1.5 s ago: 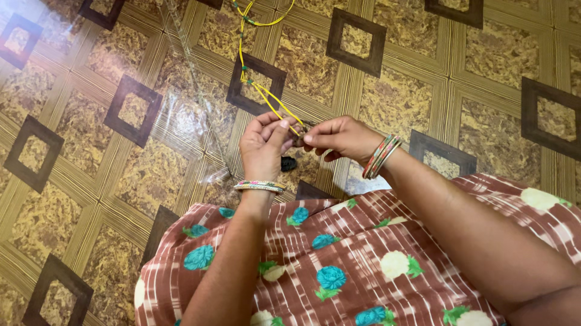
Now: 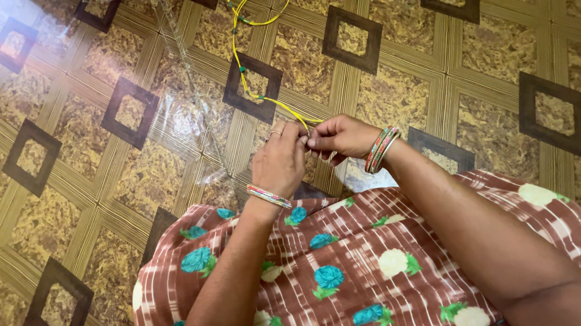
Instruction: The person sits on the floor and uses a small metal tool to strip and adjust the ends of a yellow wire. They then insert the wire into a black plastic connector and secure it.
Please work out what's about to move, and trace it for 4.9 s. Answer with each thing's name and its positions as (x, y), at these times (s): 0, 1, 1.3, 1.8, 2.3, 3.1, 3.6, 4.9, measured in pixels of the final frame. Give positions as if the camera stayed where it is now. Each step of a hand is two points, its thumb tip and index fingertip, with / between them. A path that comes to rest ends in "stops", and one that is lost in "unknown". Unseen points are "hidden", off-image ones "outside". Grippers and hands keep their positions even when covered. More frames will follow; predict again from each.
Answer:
left hand: (303, 138)/(301, 133) (287, 127)/(293, 136) (288, 125)/(291, 134) (295, 128)/(289, 126) (290, 127)/(287, 131) (281, 118)/(284, 131) (289, 123)/(292, 119) (292, 126)/(292, 120)
right hand: (310, 143)/(316, 152) (301, 137)/(301, 133) (304, 131)/(309, 139) (305, 128)/(309, 142) (301, 133)/(309, 145) (304, 129)/(306, 130) (303, 129)/(310, 137) (302, 133)/(306, 131)

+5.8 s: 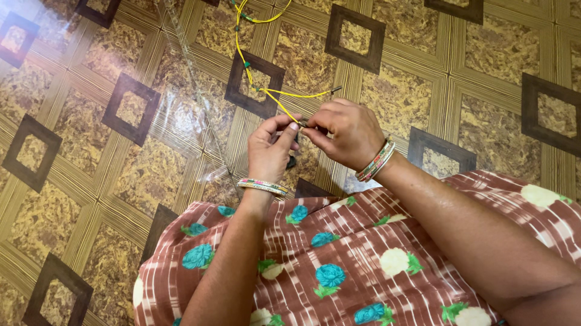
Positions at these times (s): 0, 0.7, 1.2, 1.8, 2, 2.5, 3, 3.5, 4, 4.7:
yellow wire with green tape bands: (247, 65) (246, 66) (243, 67) (240, 66) (238, 66) (228, 63) (228, 65) (230, 66) (234, 67) (237, 67)
small metal pliers: hidden hidden hidden hidden hidden (325, 125) (338, 93) (340, 123) (330, 133) (327, 135)
left hand: (296, 125)/(298, 117) (296, 124)/(296, 118) (297, 124)/(297, 116) (294, 123)/(297, 117) (290, 122)/(292, 116) (281, 124)/(282, 116) (284, 125)/(287, 115) (285, 126)/(289, 117) (289, 129)/(291, 120) (292, 129)/(295, 120)
right hand: (306, 132)/(314, 129) (307, 127)/(313, 128) (311, 119)/(308, 133) (311, 125)/(307, 140) (310, 124)/(310, 138) (338, 137)/(335, 119) (343, 100)/(338, 103) (335, 132)/(322, 115) (325, 137)/(320, 129) (325, 141)/(319, 132)

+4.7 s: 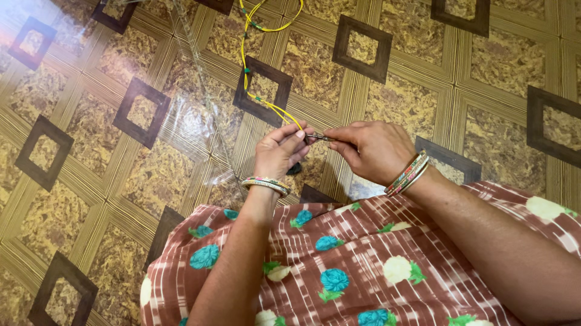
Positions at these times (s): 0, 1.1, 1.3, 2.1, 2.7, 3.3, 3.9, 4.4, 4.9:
yellow wire with green tape bands: (247, 71) (254, 70) (256, 71) (261, 71) (254, 72) (253, 71) (251, 71) (250, 72) (240, 73)
small metal pliers: (336, 139) (334, 139) (336, 140) (339, 140) (347, 133) (335, 131) (333, 123) (330, 134) (334, 131)
left hand: (300, 132)/(303, 124) (306, 140)/(305, 122) (306, 140)/(305, 123) (307, 141)/(310, 125) (304, 135)/(304, 119) (307, 135)/(307, 130) (311, 137)/(314, 131) (303, 133)/(309, 126) (297, 135)/(300, 123)
right hand: (334, 145)/(328, 137) (332, 147)/(326, 134) (334, 145)/(329, 135) (339, 146)/(333, 139) (341, 141)/(340, 132) (320, 142)/(328, 133) (323, 126)/(324, 128) (321, 130)/(324, 138) (336, 131)/(327, 133)

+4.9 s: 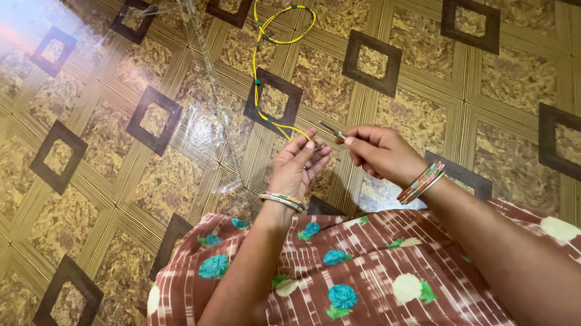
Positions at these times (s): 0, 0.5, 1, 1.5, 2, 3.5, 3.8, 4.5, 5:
yellow wire with green tape bands: (256, 81) (257, 82) (262, 81) (264, 81) (267, 81) (272, 84) (272, 84) (274, 80) (277, 78)
small metal pliers: (348, 140) (351, 145) (347, 149) (347, 149) (350, 149) (351, 146) (352, 146) (351, 149) (354, 150)
left hand: (310, 144)/(314, 132) (311, 146)/(313, 132) (315, 147)/(316, 129) (318, 148)/(320, 130) (317, 146)/(322, 131) (315, 142)/(324, 132) stops
right hand: (350, 141)/(341, 142) (352, 153)/(344, 140) stops

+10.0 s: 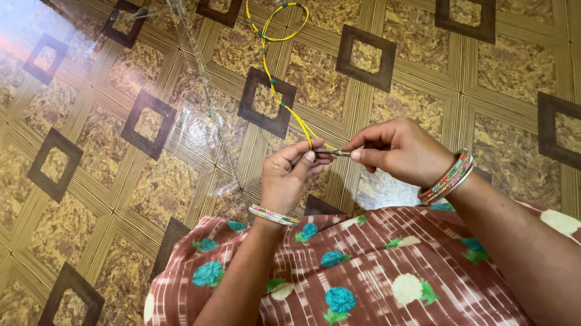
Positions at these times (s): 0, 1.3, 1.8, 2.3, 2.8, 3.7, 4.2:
small metal pliers: (350, 154) (350, 156) (338, 139) (338, 138) (341, 147) (336, 140) (336, 144)
left hand: (312, 154)/(320, 141) (314, 158)/(323, 148) (313, 149)/(320, 140) (310, 149)/(313, 144) (312, 148)/(313, 147) (303, 147)/(309, 153) (313, 146)/(318, 132)
right hand: (355, 156)/(348, 154) (353, 166)/(343, 155) (339, 148)/(338, 156) (337, 148)/(335, 151) (329, 154)/(327, 156) (328, 149)/(332, 154) (333, 147)/(333, 157)

